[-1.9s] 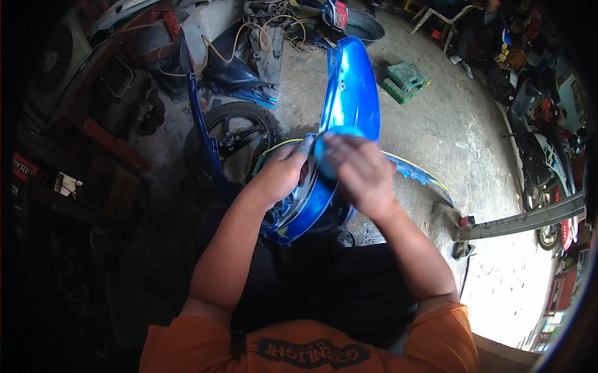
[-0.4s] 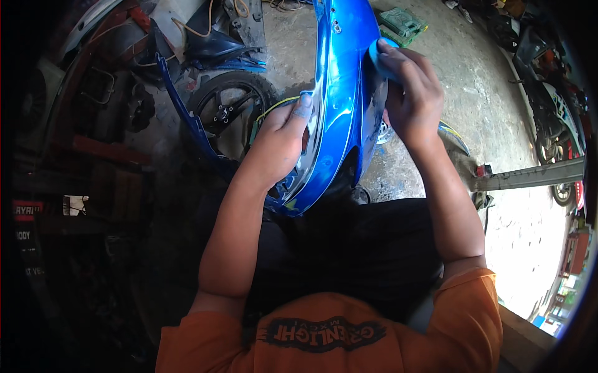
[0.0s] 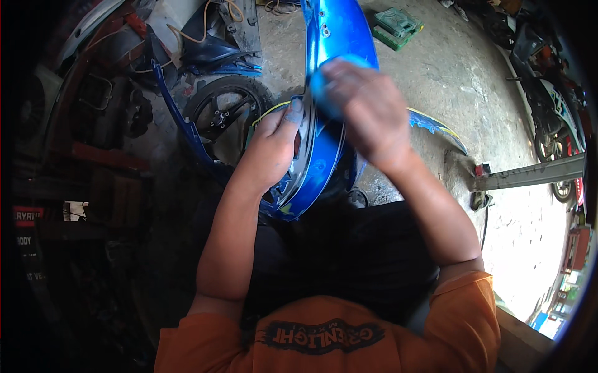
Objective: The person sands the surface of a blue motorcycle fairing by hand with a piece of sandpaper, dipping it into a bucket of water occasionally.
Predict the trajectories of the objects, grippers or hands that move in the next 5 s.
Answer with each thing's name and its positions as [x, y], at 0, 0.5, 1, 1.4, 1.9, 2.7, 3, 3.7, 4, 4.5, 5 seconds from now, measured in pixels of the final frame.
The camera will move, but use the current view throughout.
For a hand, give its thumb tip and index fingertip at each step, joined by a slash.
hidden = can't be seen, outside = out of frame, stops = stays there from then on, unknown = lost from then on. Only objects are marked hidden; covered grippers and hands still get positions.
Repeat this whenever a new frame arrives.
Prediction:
blue motorcycle fairing: [335, 91] [338, 91] [336, 95] [331, 90] [328, 88] [320, 81] stops
light blue sandpaper disc: [332, 84] [361, 57] [326, 78] [357, 58] [328, 83] [318, 104] [323, 106] [340, 89] [335, 95] [336, 95] [324, 112]
left hand: [296, 98]/[312, 123] [301, 101]/[313, 127] [296, 101]/[309, 130] [294, 101]/[308, 128] [289, 93]/[303, 125] [281, 78]/[296, 103] [291, 73]/[305, 104] [287, 81]/[300, 116] [284, 82]/[296, 119] stops
right hand: [343, 99]/[341, 84] [352, 84]/[354, 71] [352, 89]/[333, 77] [362, 81]/[352, 65] [345, 101]/[335, 87] [332, 119]/[319, 103] [343, 112]/[328, 99] [350, 109]/[338, 92] [343, 116]/[332, 100] [341, 114]/[329, 99] [334, 119]/[325, 106]

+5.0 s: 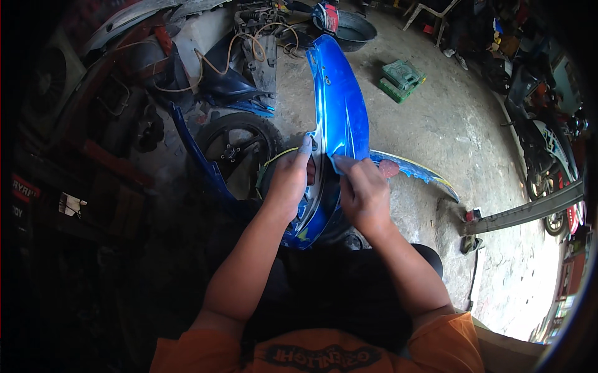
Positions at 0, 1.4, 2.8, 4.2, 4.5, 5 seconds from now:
light blue sandpaper disc: [340, 164] [326, 174] [352, 148] [349, 155] [337, 165] [347, 158]
right hand: [347, 170]/[342, 159] [347, 180]/[335, 170] [348, 175]/[342, 163] stops

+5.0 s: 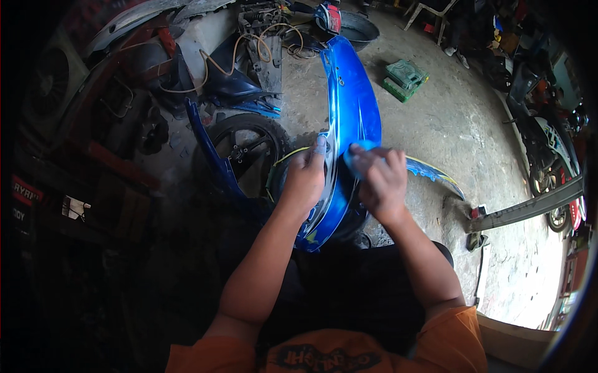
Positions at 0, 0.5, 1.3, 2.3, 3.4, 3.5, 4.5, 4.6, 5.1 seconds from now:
light blue sandpaper disc: [360, 157] [368, 148] [364, 153] [343, 178] [350, 168] [345, 180] [361, 151] [346, 172] [353, 160]
right hand: [357, 173]/[356, 161] [365, 168]/[360, 158] [354, 178]/[352, 164] [354, 183]/[346, 177] [355, 186]/[345, 175] [351, 194]/[338, 185] [364, 169]/[356, 156] [352, 187]/[341, 178] [358, 173]/[352, 161]

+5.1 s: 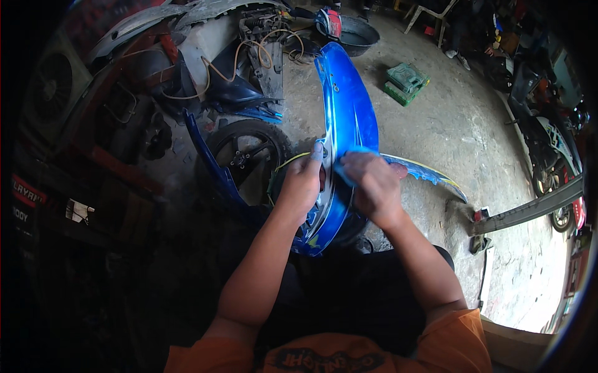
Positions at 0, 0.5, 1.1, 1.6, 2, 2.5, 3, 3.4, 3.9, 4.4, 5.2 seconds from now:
light blue sandpaper disc: [352, 164] [359, 157] [360, 158] [363, 156] [349, 174] [361, 159] [358, 158] [352, 167] [362, 156] [353, 166] [343, 183]
right hand: [357, 178]/[351, 166] [361, 170]/[355, 159] [356, 180]/[350, 169] [367, 170]/[360, 159] [349, 191]/[344, 177] [361, 177]/[353, 168] [365, 175]/[356, 165] [356, 182]/[347, 172] [364, 175]/[354, 164] [359, 183]/[347, 172] [353, 192]/[340, 184]

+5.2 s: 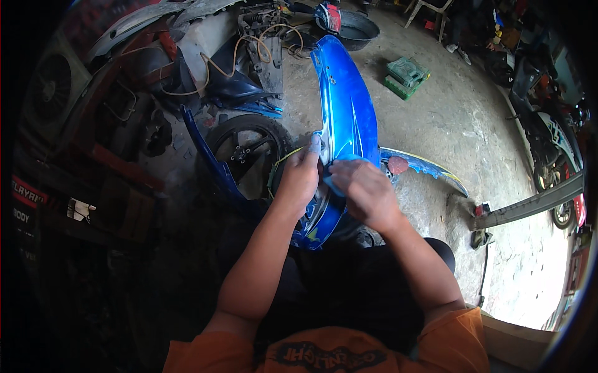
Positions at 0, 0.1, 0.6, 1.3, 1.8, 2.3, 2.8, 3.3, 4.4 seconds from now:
light blue sandpaper disc: [341, 175] [360, 150] [342, 169] [358, 152] [353, 156] [351, 161] [344, 171] [345, 170] [355, 159]
left hand: [311, 131]/[321, 163] [315, 136]/[323, 166] [310, 131]/[319, 162] [318, 136]/[327, 160] [313, 134]/[328, 160] [314, 133]/[328, 158] [314, 133]/[330, 152] [314, 134]/[327, 159] [316, 134]/[333, 156]
right hand: [352, 185]/[338, 177] [367, 164]/[359, 150] [348, 186]/[337, 177] [361, 168]/[352, 155] [354, 175]/[348, 162] [354, 176]/[347, 166] [346, 185]/[340, 176] [349, 183]/[342, 173] [354, 173]/[350, 161]

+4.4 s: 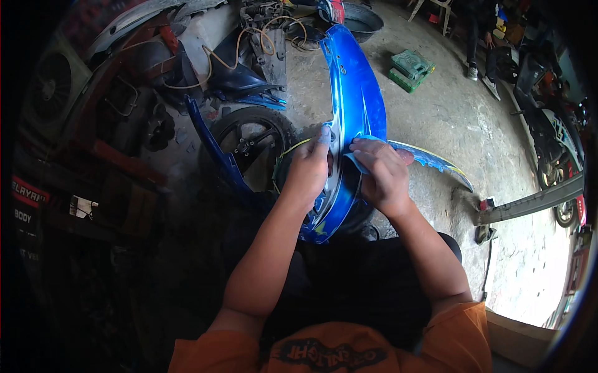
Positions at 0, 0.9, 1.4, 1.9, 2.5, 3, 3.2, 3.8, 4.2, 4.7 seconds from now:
light blue sandpaper disc: [363, 152] [351, 166] [364, 147] [371, 142] [368, 145] [371, 141] [365, 144] [356, 153] stops
right hand: [361, 166]/[357, 154] [358, 177]/[348, 171] [364, 161]/[361, 150] [370, 152]/[367, 139] [367, 159]/[362, 149] [371, 154]/[368, 141] [369, 158]/[362, 147] [361, 168]/[357, 154] [364, 167]/[358, 155] [367, 164]/[361, 152]

